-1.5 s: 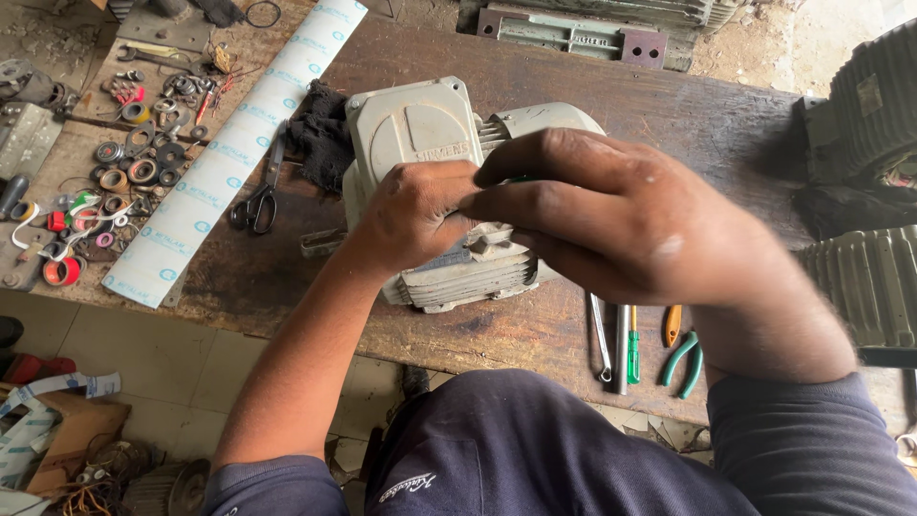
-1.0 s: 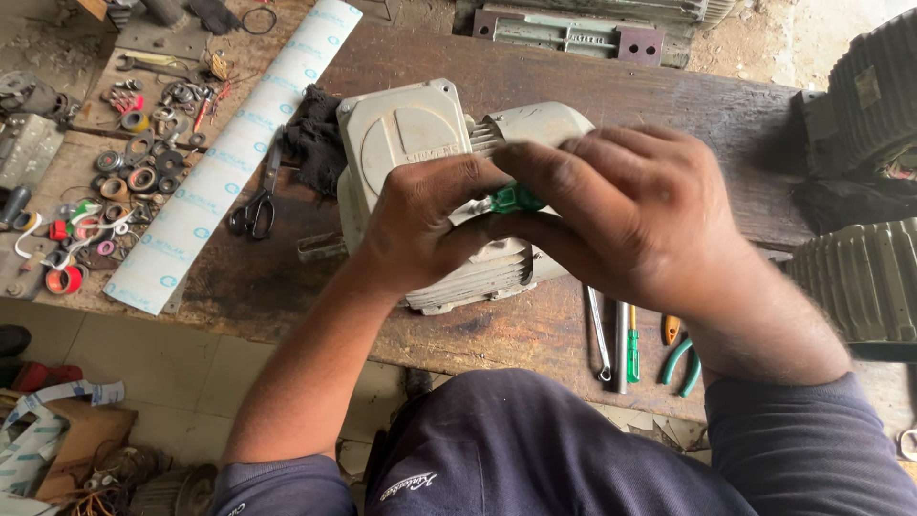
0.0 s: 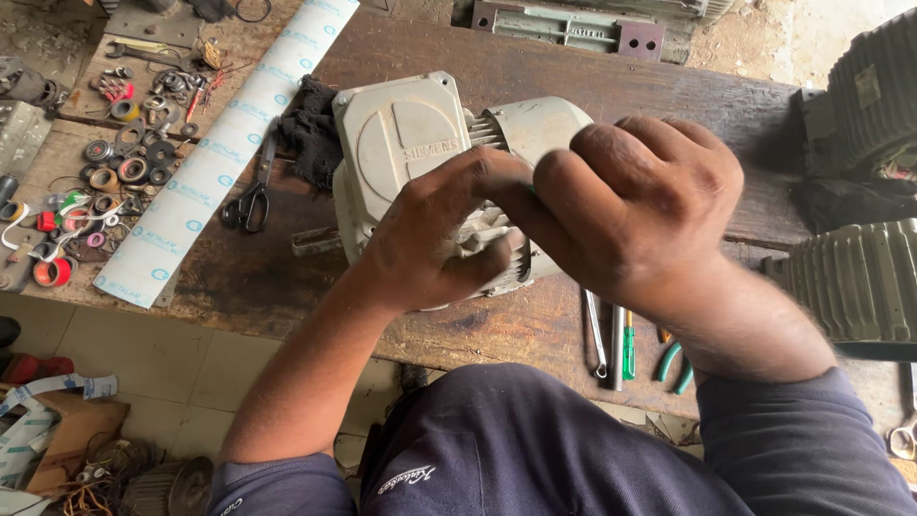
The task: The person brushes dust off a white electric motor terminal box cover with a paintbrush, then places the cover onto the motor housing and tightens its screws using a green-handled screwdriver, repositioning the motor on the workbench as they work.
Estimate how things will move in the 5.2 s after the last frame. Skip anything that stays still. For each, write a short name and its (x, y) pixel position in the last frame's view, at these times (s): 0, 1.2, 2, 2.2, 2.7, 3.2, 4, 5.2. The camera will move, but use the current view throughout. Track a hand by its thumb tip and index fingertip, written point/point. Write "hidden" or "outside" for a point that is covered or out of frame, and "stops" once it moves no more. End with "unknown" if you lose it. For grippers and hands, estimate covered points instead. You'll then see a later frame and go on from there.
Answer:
green-handled screwdriver: (533, 191) (522, 210) (694, 188) (698, 196) (650, 213) (634, 215) (543, 219) (528, 217)
white terminal box cover: (403, 139) (404, 136) (404, 139) (401, 138) (404, 143) (406, 141) (406, 147) (415, 153)
left hand: (522, 237)/(523, 190) (475, 227)/(475, 183) (477, 215)/(475, 201) (472, 216)/(472, 208) (468, 214)/(469, 203) (483, 212)/(471, 198) (464, 257)/(462, 145) (449, 245)/(463, 112)
right hand: (495, 182)/(575, 198) (480, 230)/(524, 183) (645, 200)/(727, 127) (649, 206)/(718, 132) (611, 223)/(653, 161) (590, 232)/(638, 158) (509, 261)/(533, 186) (507, 259)/(523, 185)

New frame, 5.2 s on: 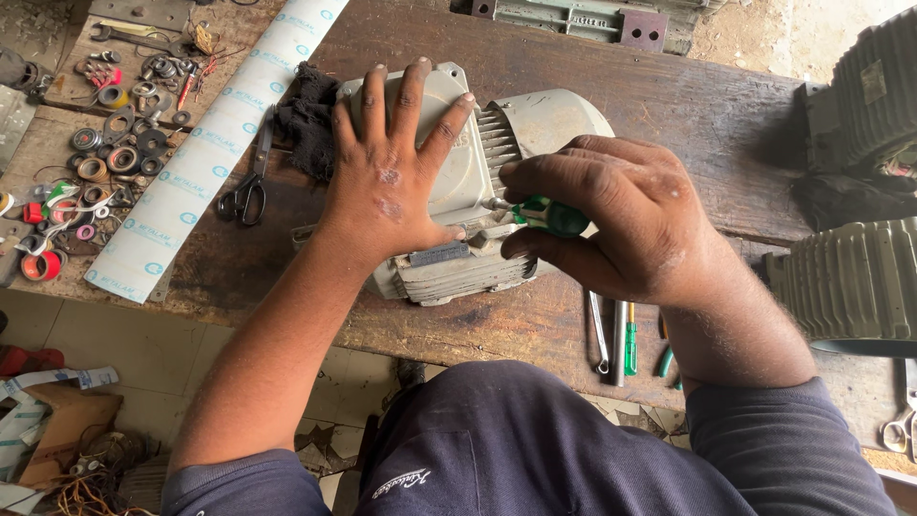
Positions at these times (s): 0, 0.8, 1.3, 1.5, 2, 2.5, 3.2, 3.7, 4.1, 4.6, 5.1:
green-handled screwdriver: (539, 212) (522, 208) (530, 135) (531, 144) (590, 149) (556, 243) (466, 244) (456, 257) (450, 257) (458, 279) (446, 244)
white terminal box cover: (415, 143) (417, 142) (418, 137) (414, 138) (416, 140) (404, 140) (378, 134) (360, 130) (360, 127) (364, 124) (371, 119)
left hand: (450, 238)/(466, 101) (453, 233)/(465, 99) (447, 225)/(463, 84) (451, 227)/(464, 89) (449, 231)/(465, 94) (458, 214)/(469, 207) (415, 214)/(427, 202) (388, 214)/(401, 196) (384, 213)/(401, 188) (399, 202)/(399, 193) (395, 196)/(393, 185)
right hand: (515, 255)/(535, 180) (495, 227)/(505, 165) (526, 133)/(522, 78) (526, 149)/(538, 97) (590, 146)/(641, 64) (546, 238)/(546, 202) (450, 251)/(452, 215) (441, 264)/(430, 204) (437, 268)/(417, 201) (448, 257)/(406, 203) (444, 248)/(407, 184)

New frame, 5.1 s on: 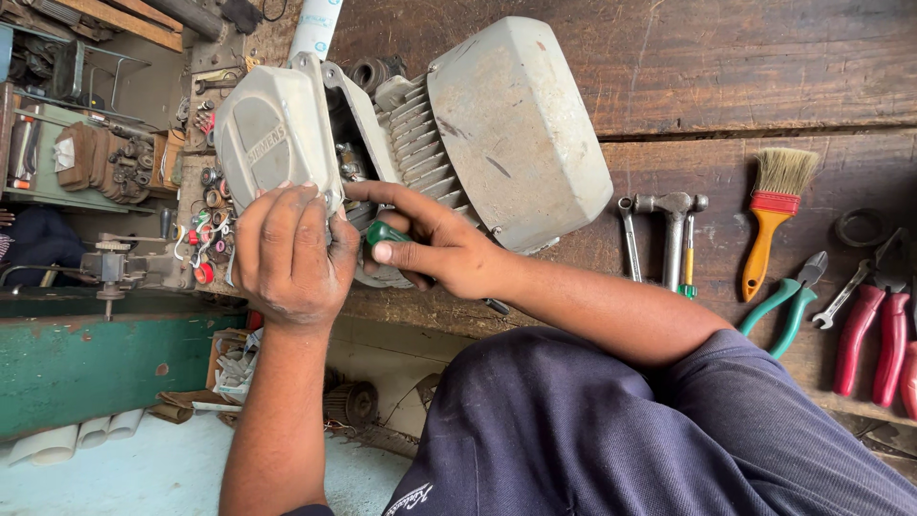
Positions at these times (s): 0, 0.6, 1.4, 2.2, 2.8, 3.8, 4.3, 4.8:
green-handled screwdriver: (396, 241) (448, 282) (434, 227) (427, 239) (414, 260) (384, 288) (398, 275) (396, 275)
white terminal box cover: (277, 143) (299, 147) (306, 155) (302, 150) (299, 152) (270, 166) (280, 160) (285, 156)
left hand: (332, 205)/(318, 198) (380, 206)/(368, 208) (374, 219)/(372, 212) (372, 227)/(366, 212) (356, 234)/(347, 224) (319, 254)/(302, 251) (325, 243)/(311, 232) (325, 239)/(313, 228)
right hand: (380, 251)/(351, 186) (419, 248)/(385, 197) (413, 248)/(393, 192) (407, 262)/(386, 193) (395, 283)/(370, 223) (370, 305)/(336, 234) (376, 289)/(355, 220) (377, 287)/(352, 225)

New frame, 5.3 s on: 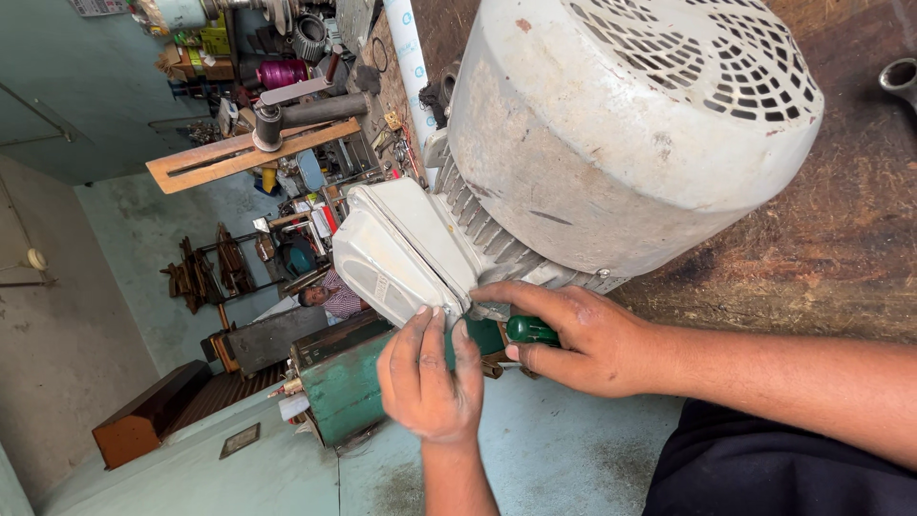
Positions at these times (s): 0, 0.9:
green-handled screwdriver: (533, 333) (514, 333)

